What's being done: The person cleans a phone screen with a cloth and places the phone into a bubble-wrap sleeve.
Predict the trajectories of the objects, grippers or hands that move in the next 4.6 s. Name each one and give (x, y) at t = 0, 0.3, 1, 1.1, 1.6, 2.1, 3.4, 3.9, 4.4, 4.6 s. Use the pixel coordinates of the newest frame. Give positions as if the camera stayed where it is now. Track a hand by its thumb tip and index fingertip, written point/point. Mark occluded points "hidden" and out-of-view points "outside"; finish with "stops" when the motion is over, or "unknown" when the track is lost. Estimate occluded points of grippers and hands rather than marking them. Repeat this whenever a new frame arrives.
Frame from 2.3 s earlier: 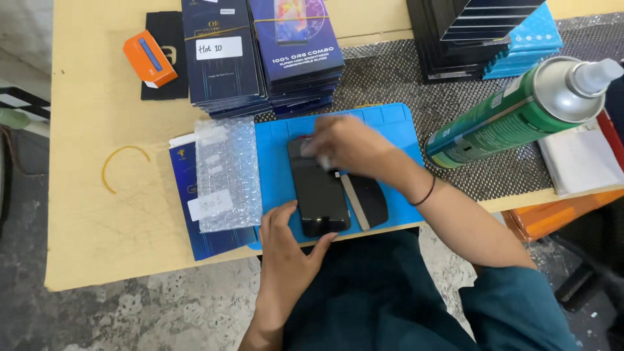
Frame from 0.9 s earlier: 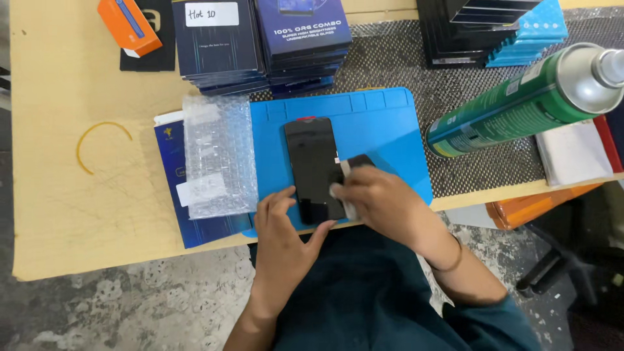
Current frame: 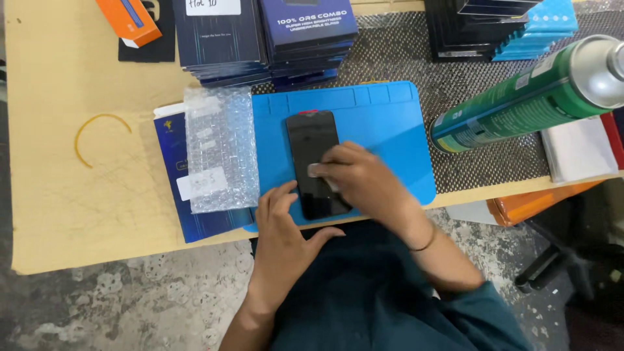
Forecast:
black phone screen: (318, 165) (318, 166) (320, 169) (319, 169) (317, 166) (320, 162) (373, 174) (396, 168) (418, 161) (411, 162)
small white cloth: (317, 173) (328, 192) (305, 116) (287, 149) (320, 195) (391, 139) hidden hidden hidden hidden
bubble-wrap sleeve: (222, 149) (222, 149) (222, 149) (222, 149) (222, 149) (222, 149) (222, 149) (258, 160) (329, 241) (337, 242)
left hand: (341, 230)/(297, 198) (342, 232)/(298, 197) (338, 218)/(295, 195) (338, 217)/(294, 195) (337, 216)/(296, 193) (361, 196)/(316, 173) (352, 231)/(317, 191) (295, 197)/(207, 154) (343, 278)/(315, 211) (353, 282)/(317, 212)
right hand: (327, 174)/(311, 169) (331, 193)/(325, 195) (315, 117)/(298, 111) (296, 150)/(280, 152) (336, 196)/(317, 200) (391, 149)/(382, 133) (425, 140)/(352, 140) (460, 137)/(389, 127) (489, 126)/(421, 106) (486, 125)/(422, 86)

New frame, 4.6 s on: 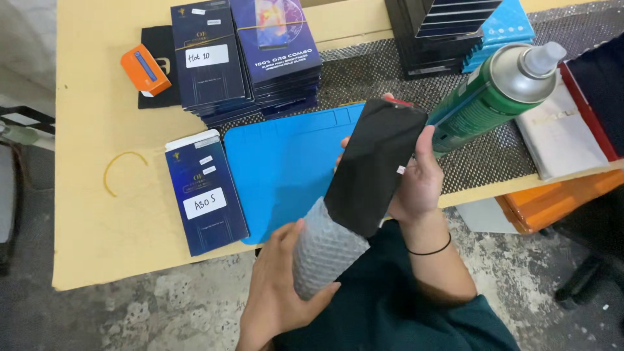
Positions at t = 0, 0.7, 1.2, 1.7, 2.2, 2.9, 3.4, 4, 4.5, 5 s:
black phone screen: (375, 168) (355, 180) (343, 200) (339, 205) (314, 187) (309, 183) (312, 183) (309, 184) (306, 178) (312, 183)
small white cloth: hidden hidden (383, 152) (383, 152) (383, 152) (361, 145) (401, 167) (458, 167) outside outside
bubble-wrap sleeve: (325, 249) (331, 237) (334, 229) (338, 208) (313, 187) (309, 184) (309, 183) (306, 184) (303, 177) (308, 182)
left hand: (337, 283)/(300, 219) (354, 276)/(302, 210) (357, 268)/(303, 207) (369, 240)/(300, 187) (307, 197)/(274, 164) (295, 185)/(285, 171) (301, 186)/(285, 173) (298, 179)/(283, 173) (294, 176)/(279, 171) (300, 182)/(285, 180)
right hand: (432, 129)/(377, 102) (401, 153)/(363, 109) (378, 189)/(337, 124) (386, 190)/(331, 157) (334, 166)/(345, 126) (365, 162)/(367, 156) (369, 172)/(378, 178) (408, 174)/(410, 159) (539, 65)/(568, 27) (548, 58)/(559, 36)

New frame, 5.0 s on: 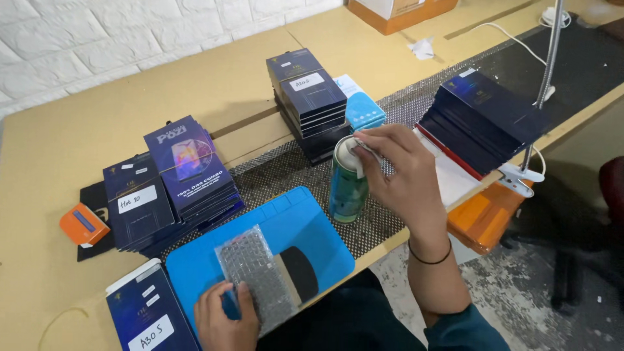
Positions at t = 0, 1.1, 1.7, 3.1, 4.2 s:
small white cloth: (356, 154) (340, 184) (214, 333) (241, 328) hidden
left hand: (243, 282)/(232, 285) (255, 302)/(235, 288) (280, 328)/(232, 295) (285, 341)/(245, 299) (275, 336)/(227, 300)
right hand: (357, 148)/(355, 136) (353, 172)/(358, 163) (258, 335)/(253, 339) (277, 326)/(267, 337) (259, 341)/(256, 335)

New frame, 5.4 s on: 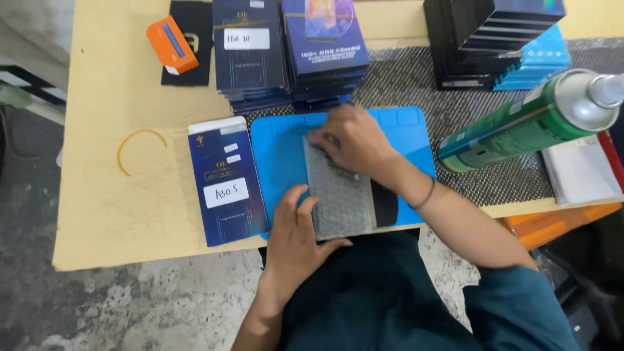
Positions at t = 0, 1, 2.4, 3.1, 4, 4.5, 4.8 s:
small white cloth: (312, 138) (347, 223) (357, 190) (335, 198) (342, 213) (355, 213) (350, 156)
left hand: (351, 242)/(318, 199) (357, 238)/(336, 203) (358, 239)/(331, 202) (359, 243)/(325, 191) (355, 240)/(329, 197) stops
right hand: (310, 143)/(325, 141) (348, 234)/(346, 233) (359, 199)/(350, 191) (341, 206)/(332, 201) (353, 218)/(340, 217) (362, 220)/(352, 213) (351, 155)/(350, 156)

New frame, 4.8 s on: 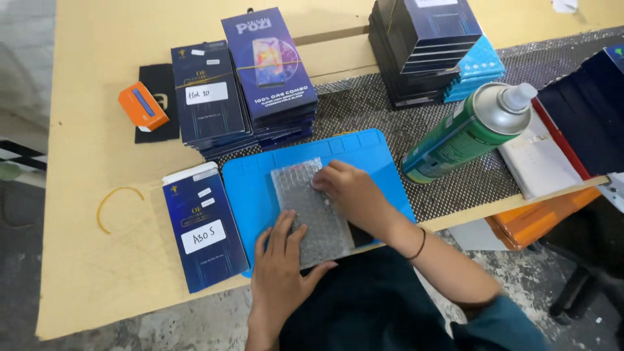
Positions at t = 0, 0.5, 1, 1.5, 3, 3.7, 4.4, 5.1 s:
small white cloth: (317, 184) (307, 167) (301, 165) (273, 206) (305, 245) (320, 206) (314, 266) (309, 223)
left hand: (335, 261)/(305, 227) (334, 261)/(303, 229) (333, 262)/(303, 230) (334, 261)/(301, 236) (335, 269)/(291, 216) stops
right hand: (317, 183)/(316, 184) (309, 166)/(305, 166) (301, 165)/(299, 162) (279, 208)/(272, 209) (309, 270)/(304, 251) (329, 208)/(321, 208) (327, 264)/(315, 272) (324, 230)/(312, 230)

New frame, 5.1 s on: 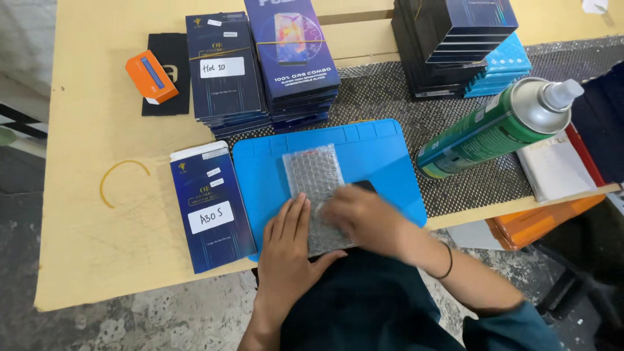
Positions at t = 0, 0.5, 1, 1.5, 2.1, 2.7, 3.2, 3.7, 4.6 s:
small white cloth: (321, 210) (323, 182) (325, 158) (323, 161) (289, 151) (308, 200) (326, 245) (338, 228) (336, 228)
left hand: (347, 252)/(308, 202) (347, 251)/(309, 201) (347, 252)/(309, 200) (348, 251)/(309, 201) (345, 252)/(293, 202) (344, 252)/(299, 203) (344, 251)/(311, 207) stops
right hand: (336, 218)/(324, 216) (329, 186)/(323, 186) (327, 162)/(327, 158) (321, 161)/(320, 160) (290, 156)/(289, 151) (313, 230)/(307, 234) (331, 250)/(332, 252) (345, 233)/(335, 232) (340, 235)/(332, 229)

